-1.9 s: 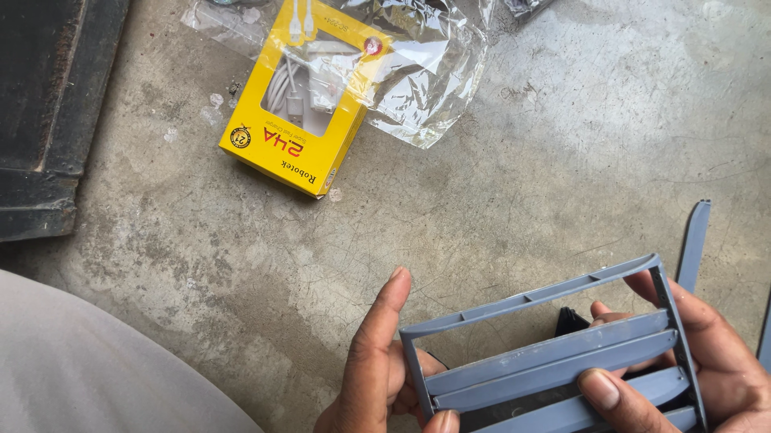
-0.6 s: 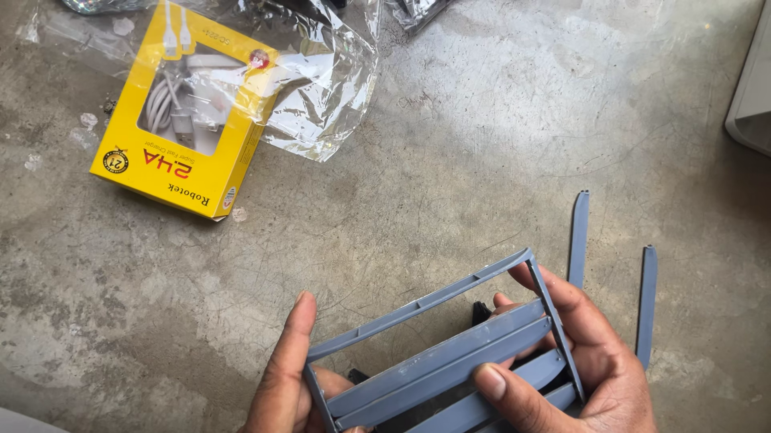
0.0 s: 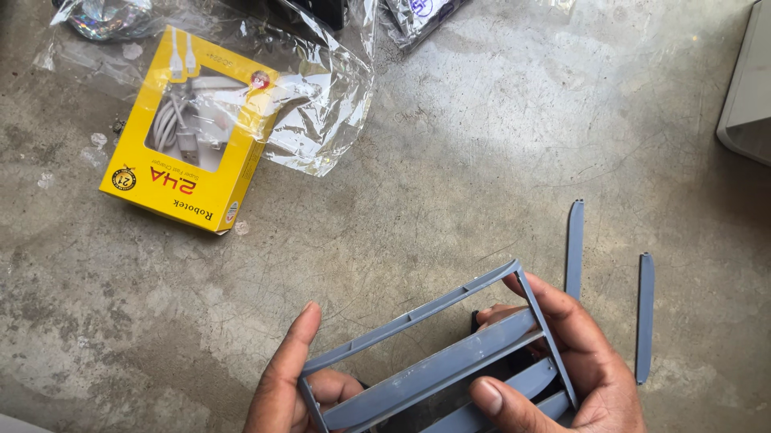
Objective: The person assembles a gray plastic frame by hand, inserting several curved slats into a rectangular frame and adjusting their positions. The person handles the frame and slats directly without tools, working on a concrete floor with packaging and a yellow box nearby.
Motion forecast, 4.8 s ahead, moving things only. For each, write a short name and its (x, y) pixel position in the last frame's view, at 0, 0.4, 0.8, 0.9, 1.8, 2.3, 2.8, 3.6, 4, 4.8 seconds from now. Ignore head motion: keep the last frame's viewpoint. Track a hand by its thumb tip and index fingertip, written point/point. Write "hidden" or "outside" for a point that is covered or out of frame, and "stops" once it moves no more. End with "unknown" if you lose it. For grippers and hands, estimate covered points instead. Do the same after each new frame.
left hand: (341, 396)/(313, 311) (347, 389)/(305, 298) (384, 369)/(344, 279) (388, 376)/(348, 283) (364, 370)/(355, 295) (369, 374)/(368, 309) (384, 379)/(366, 295) (371, 376)/(356, 298) stops
right hand: (482, 374)/(520, 291) (531, 360)/(548, 279) (595, 352)/(577, 301) (615, 379)/(577, 323) (626, 403)/(550, 324) (621, 405)/(541, 341) (611, 402)/(535, 329) (591, 414)/(538, 331) (562, 413)/(525, 340) (544, 411)/(512, 340)

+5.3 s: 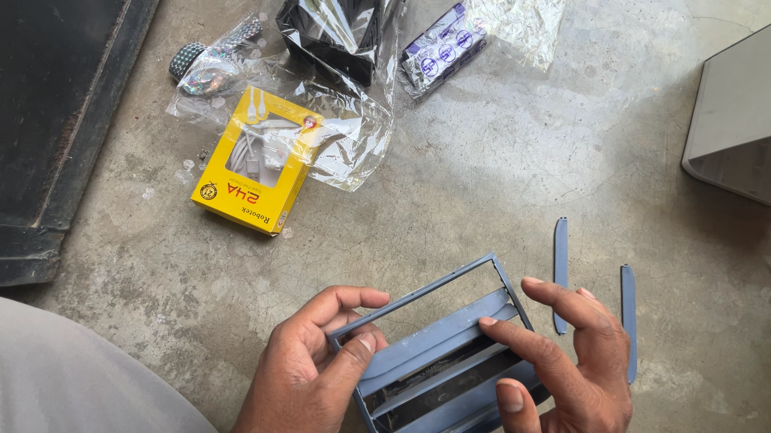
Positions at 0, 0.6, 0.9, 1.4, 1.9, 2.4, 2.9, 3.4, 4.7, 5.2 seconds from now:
left hand: (368, 339)/(378, 306) (371, 329)/(390, 313) (371, 329)/(385, 311) (346, 306)/(364, 292) (268, 280)/(302, 263) (309, 304)/(307, 264) (336, 377)/(306, 323) (393, 423)/(385, 416) (394, 427)/(386, 422) (403, 417)/(397, 405)
right hand: (505, 365)/(495, 330) (497, 368)/(494, 326) (503, 370)/(499, 327) (546, 377)/(559, 311) outside/(728, 416) (625, 361)/(559, 359) (572, 372)/(521, 358) (571, 371)/(520, 354) (602, 384)/(542, 356) (577, 385)/(523, 361)

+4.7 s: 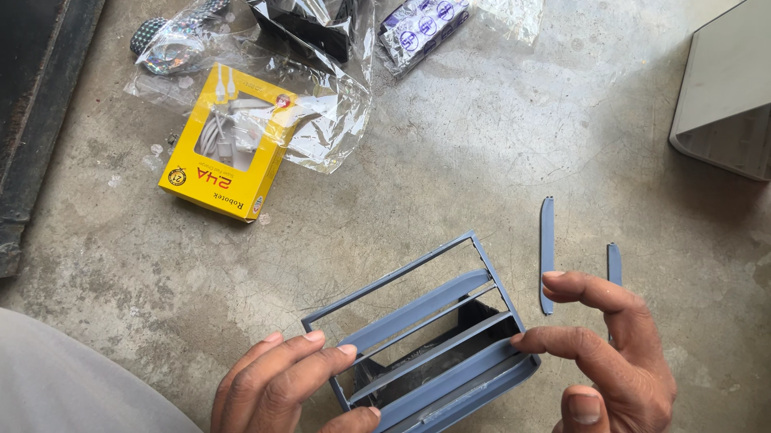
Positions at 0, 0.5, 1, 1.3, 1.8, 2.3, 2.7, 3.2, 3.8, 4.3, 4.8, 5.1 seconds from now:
gray plastic louver frame: (422, 337) (417, 337) (419, 337) (423, 342) (422, 341) (428, 340) (423, 337) (449, 320) stops
gray curved plastic slat: (547, 255) (547, 255) (547, 255) (547, 255) (547, 255) (547, 255) (547, 255) (539, 245) (510, 339) (500, 351) (458, 295) (438, 267)
left hand: (378, 417)/(370, 412) (387, 407)/(380, 396) (379, 406)/(375, 397) (380, 400)/(377, 380) (381, 399)/(377, 383) (374, 378)/(376, 352) (373, 389)/(372, 362) (427, 382)/(429, 324) (461, 324)/(469, 309) (445, 384)/(455, 393) unknown
right hand: (590, 368)/(529, 339) (565, 369)/(510, 345) (566, 391)/(510, 352) (560, 390)/(510, 355) (556, 404)/(515, 361) (490, 392)/(506, 330) (580, 363)/(526, 312) (544, 282)/(563, 266) (544, 330)/(553, 326) (504, 383)/(511, 368) (541, 385)/(560, 362) (632, 307)/(616, 299)

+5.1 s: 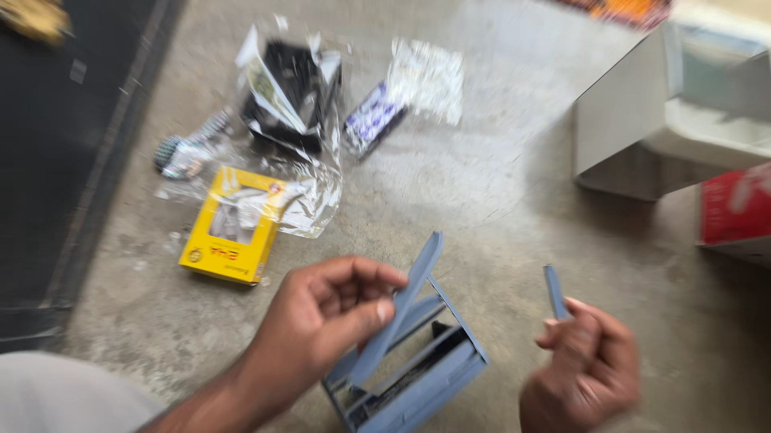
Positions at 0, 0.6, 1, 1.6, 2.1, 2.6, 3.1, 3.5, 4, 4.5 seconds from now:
gray plastic louver frame: (407, 361) (407, 361) (407, 361) (392, 355) (410, 393) (423, 387) (423, 390) (429, 404) stops
gray curved plastic slat: (398, 309) (405, 287) (412, 297) (429, 342) (452, 393) (444, 394) (448, 397) (436, 407) outside outside
left hand: (387, 315)/(401, 291) (397, 287)/(406, 260) (403, 299)/(410, 273) (368, 292)/(365, 272) (342, 367)/(346, 335) (396, 334)/(372, 297) (398, 327)/(376, 282) (429, 384)/(420, 405) (428, 387)/(439, 399) (447, 419)/(458, 413)
right hand: (580, 320)/(567, 314) (450, 319)/(450, 301) (424, 326)/(425, 308) (427, 362)/(430, 345) (423, 431)/(432, 423) outside/(432, 429) outside/(450, 432) outside outside outside

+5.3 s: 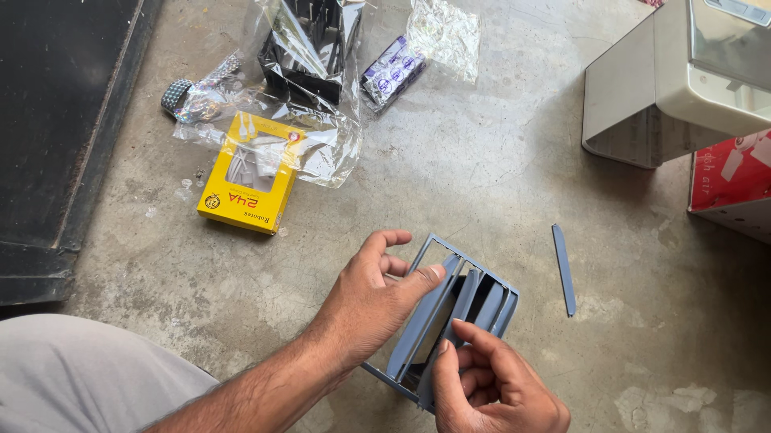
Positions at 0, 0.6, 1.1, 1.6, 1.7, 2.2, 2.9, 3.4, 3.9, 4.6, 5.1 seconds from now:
left hand: (438, 267)/(402, 239) (441, 296)/(421, 247) (444, 297)/(425, 251) (441, 299)/(426, 254) (441, 301)/(425, 256) (439, 305)/(431, 262) (443, 306)/(433, 265) (444, 306)/(435, 265) (443, 305)/(436, 264) (438, 305)/(433, 263) (436, 306)/(433, 264)
right hand: (443, 340)/(465, 318) (435, 337)/(457, 317) (435, 337)/(457, 319) (436, 335)/(456, 320) (435, 335)/(455, 321) (436, 336)/(456, 323) (438, 337)/(458, 323) (440, 337)/(459, 324) (441, 336)/(458, 327) stops

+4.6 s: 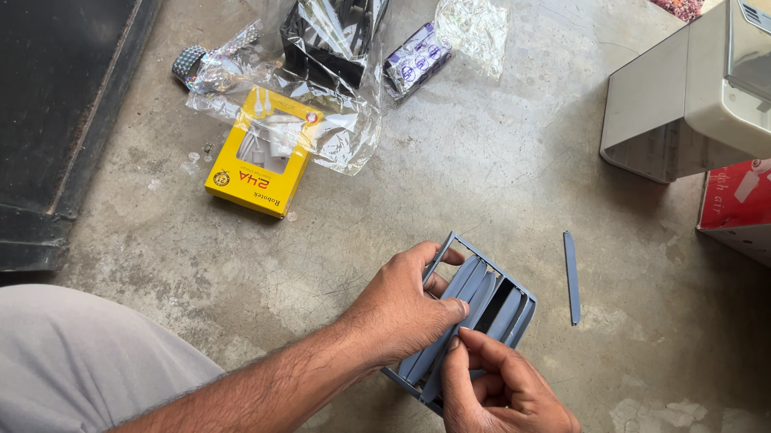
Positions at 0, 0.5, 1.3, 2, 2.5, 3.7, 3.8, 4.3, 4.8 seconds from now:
left hand: (461, 307)/(454, 262) (460, 307)/(454, 263) (457, 311)/(452, 265) (453, 309)/(447, 264) (450, 318)/(445, 259) (455, 312)/(444, 259) (455, 312)/(444, 259) (454, 314)/(443, 261) (451, 320)/(447, 266)

